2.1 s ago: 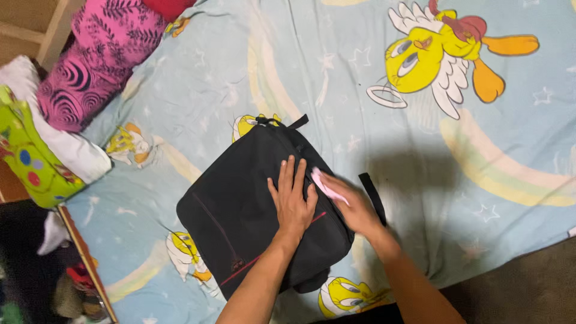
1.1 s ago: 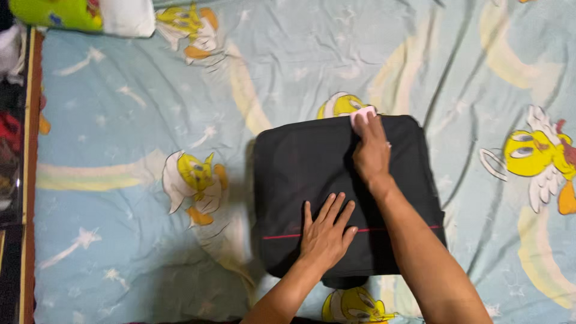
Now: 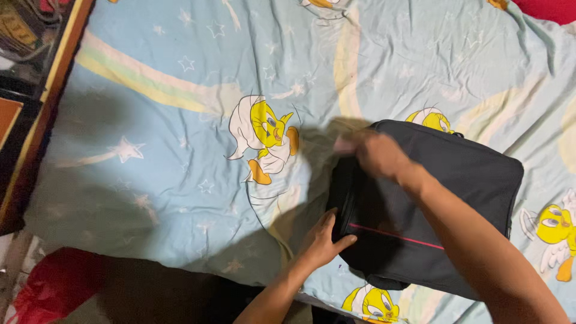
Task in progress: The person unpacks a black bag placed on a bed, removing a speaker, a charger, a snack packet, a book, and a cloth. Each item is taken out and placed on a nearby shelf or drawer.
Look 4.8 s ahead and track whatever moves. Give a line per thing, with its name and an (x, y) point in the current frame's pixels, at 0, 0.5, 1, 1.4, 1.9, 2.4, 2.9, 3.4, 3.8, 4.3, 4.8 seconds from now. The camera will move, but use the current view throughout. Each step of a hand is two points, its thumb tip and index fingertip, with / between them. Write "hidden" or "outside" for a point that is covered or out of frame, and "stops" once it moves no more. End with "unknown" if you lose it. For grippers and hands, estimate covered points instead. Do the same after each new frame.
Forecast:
pink cloth: (345, 144) (330, 196) (338, 168) (351, 184) (374, 213) (412, 262) (311, 216) outside hidden hidden hidden
left hand: (353, 238)/(332, 209) (346, 245)/(335, 209) (298, 209)/(301, 199) (311, 208)/(314, 200) (332, 207)/(329, 200) (359, 222)/(361, 220) (281, 199)/(291, 185) outside unknown
right hand: (361, 151)/(346, 140) (333, 197)/(333, 193) (336, 192)/(341, 178) (327, 266)/(324, 261) (379, 320)/(370, 309) (420, 276)/(418, 258) (339, 210)/(326, 187) outside unknown

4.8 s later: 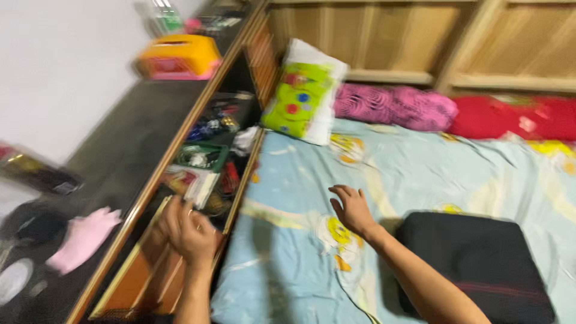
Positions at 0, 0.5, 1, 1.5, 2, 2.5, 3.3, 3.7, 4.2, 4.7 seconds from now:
black bag with red stripe: (472, 268) (472, 268) (472, 268) (456, 268) (465, 269) (466, 268) (447, 258) (449, 257) stops
left hand: (193, 211)/(189, 200) (388, 224)/(378, 206) (422, 265)/(413, 243) (494, 302)/(491, 277) (498, 304)/(497, 280) (488, 303)/(490, 281) (379, 276)/(382, 260) (361, 270)/(363, 258) (403, 310)/(406, 273) (427, 309)/(440, 282)
right hand: (332, 202)/(331, 190) (487, 252)/(499, 241) (527, 282)/(537, 272) (527, 278)/(527, 272) (552, 304)/(554, 300) outside (381, 307)/(386, 308) (375, 249)/(383, 252) (428, 258)/(431, 253) (519, 306)/(538, 299)

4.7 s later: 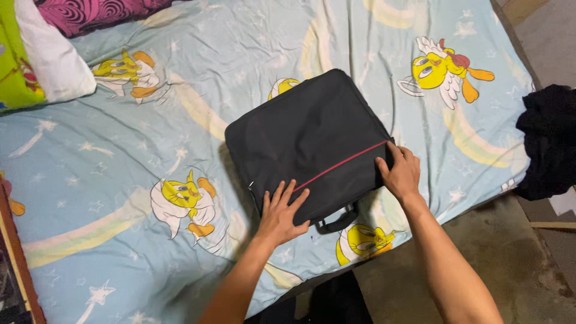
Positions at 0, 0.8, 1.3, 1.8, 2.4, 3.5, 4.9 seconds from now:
bundle of coiled cables: hidden (349, 177) (349, 177) (349, 177) (349, 177) (346, 174) (313, 223)
left hand: (306, 224)/(307, 190) (283, 183)/(284, 187) (272, 160)/(264, 161) (281, 152)/(281, 138) (300, 152)/(287, 131) (301, 157)/(288, 132) (269, 194)/(277, 181)
right hand: (378, 161)/(389, 143) (381, 141)/(378, 135) (350, 116)/(362, 120) (346, 109)/(363, 117) (382, 143)/(384, 137) (351, 168)/(344, 163) (319, 235)/(311, 223)

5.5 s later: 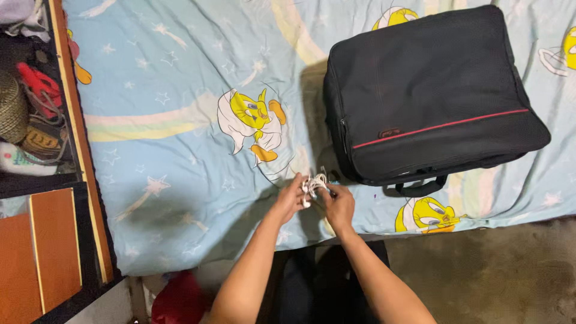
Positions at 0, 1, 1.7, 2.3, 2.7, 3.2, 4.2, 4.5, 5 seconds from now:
black bag with red stripe: (432, 97) (432, 97) (441, 109) (431, 109) (430, 109) (426, 109) (413, 110) (415, 107) (422, 94)
white plug charger: (519, 117) (519, 117) (519, 117) (519, 117) (519, 117) (519, 117) (484, 141) (493, 151) (417, 195)
white plug charger: hidden hidden hidden hidden hidden (470, 125) (518, 143) (532, 157) (423, 174)
left hand: (298, 177)/(309, 180) (392, 184)/(399, 176) (467, 124)/(489, 95) (461, 120)/(481, 87) (471, 130)/(485, 101) (478, 132)/(493, 101) (479, 150)/(467, 139) (487, 161)/(485, 137) (413, 212)/(409, 190)
right hand: (321, 190)/(326, 187) (428, 194)/(422, 195) (524, 146)/(554, 120) (481, 123)/(505, 110) (481, 138)/(506, 121) (507, 140)/(494, 118) (529, 151)/(546, 134) (541, 155)/(554, 144) (429, 183)/(427, 165)

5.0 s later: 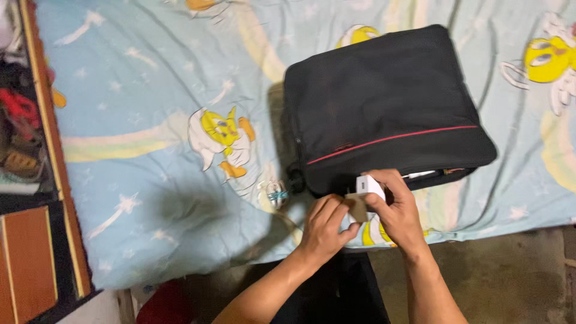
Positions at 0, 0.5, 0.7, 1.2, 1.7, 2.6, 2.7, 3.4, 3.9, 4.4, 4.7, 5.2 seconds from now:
black bag with red stripe: (385, 110) (385, 110) (385, 110) (385, 110) (385, 110) (372, 122) (371, 122) (371, 124) (371, 122) (379, 111) stops
white plug charger: (356, 208) (219, 196) (214, 194) (233, 198) (228, 193) (240, 208) stops
white plug charger: (369, 187) (247, 181) (241, 190) (252, 194) (254, 204) stops
small bunch of batteries: hidden hidden hidden hidden hidden hidden (470, 179) (450, 179) (436, 179) (414, 178) (314, 177) (258, 169)
left hand: (356, 224)/(350, 203) (232, 208)/(220, 194) (224, 201)/(213, 191) (236, 208)/(230, 196) (237, 200)/(232, 191) (437, 183)/(453, 170) (437, 159)/(452, 144) (430, 131)/(443, 112) (422, 144)/(438, 124) (407, 177)/(414, 160) (308, 172)/(312, 162) (230, 191)/(229, 181)
right hand: (364, 196)/(365, 179) (241, 194)/(237, 174) (241, 200)/(229, 185) (262, 202)/(249, 195) (263, 207)/(257, 197) (481, 169)/(486, 156) (484, 163)/(489, 151) (455, 179)/(448, 164) (425, 186)/(428, 157) (407, 189)/(415, 168) (316, 196)/(315, 165) (262, 179)/(255, 160)

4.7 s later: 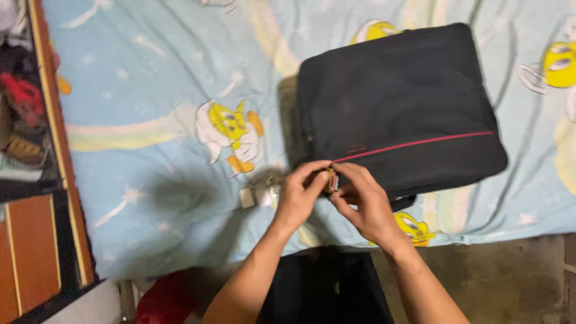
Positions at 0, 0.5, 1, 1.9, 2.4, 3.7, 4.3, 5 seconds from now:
black bag with red stripe: (399, 112) (399, 112) (399, 112) (399, 112) (386, 122) stops
white plug charger: hidden hidden hidden hidden hidden (376, 188) (270, 171) (238, 212)
small bunch of batteries: (332, 180) (269, 167) (289, 167) (290, 175) stops
left hand: (326, 174)/(329, 164) (240, 189)/(238, 179) (275, 193)/(276, 173) (280, 189)/(279, 175) (398, 207)/(411, 174) (374, 174)/(379, 166) (258, 173)/(257, 164) (229, 204)/(229, 201)
right hand: (334, 200)/(335, 167) (272, 177)/(266, 158) (290, 174)/(286, 159) (297, 202)/(296, 189) (428, 193)/(428, 192) (390, 208)/(388, 182) (263, 181)/(271, 171) (238, 209)/(239, 207)

